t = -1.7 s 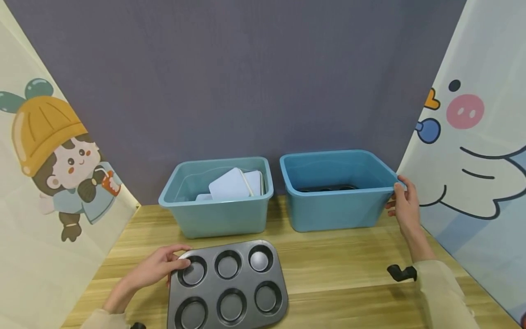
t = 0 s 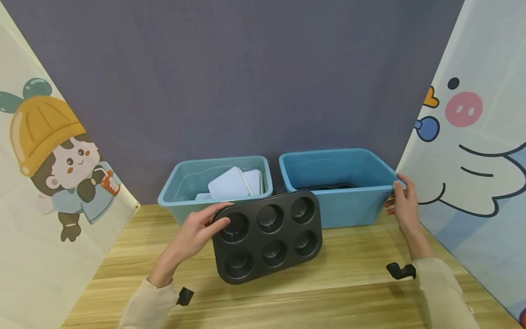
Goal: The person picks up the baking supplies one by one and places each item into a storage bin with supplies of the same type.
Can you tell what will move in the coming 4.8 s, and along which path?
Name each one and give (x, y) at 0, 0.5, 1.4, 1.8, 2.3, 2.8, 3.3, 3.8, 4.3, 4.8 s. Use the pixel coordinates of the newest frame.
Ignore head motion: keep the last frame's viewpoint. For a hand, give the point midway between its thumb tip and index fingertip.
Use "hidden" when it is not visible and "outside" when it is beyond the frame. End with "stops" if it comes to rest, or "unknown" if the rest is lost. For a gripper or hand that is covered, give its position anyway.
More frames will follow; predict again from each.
black six-cup muffin tray: (269, 236) (277, 209) (300, 173) (317, 161) (338, 146) (352, 146) (340, 163) (341, 175) stops
left hand: (231, 215) (236, 190) (256, 151) (270, 137) (295, 118) (316, 119) (317, 138) (325, 154) (323, 159) (325, 164)

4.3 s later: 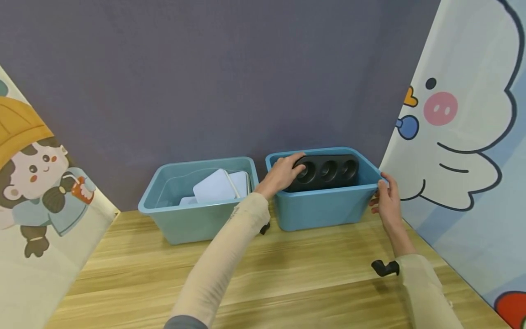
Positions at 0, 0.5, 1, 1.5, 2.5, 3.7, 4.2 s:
black six-cup muffin tray: (325, 177) (327, 178) (328, 178) (324, 177) (317, 186) stops
left hand: (309, 160) (311, 164) (305, 171) (301, 170) (298, 171) (280, 177) (276, 179)

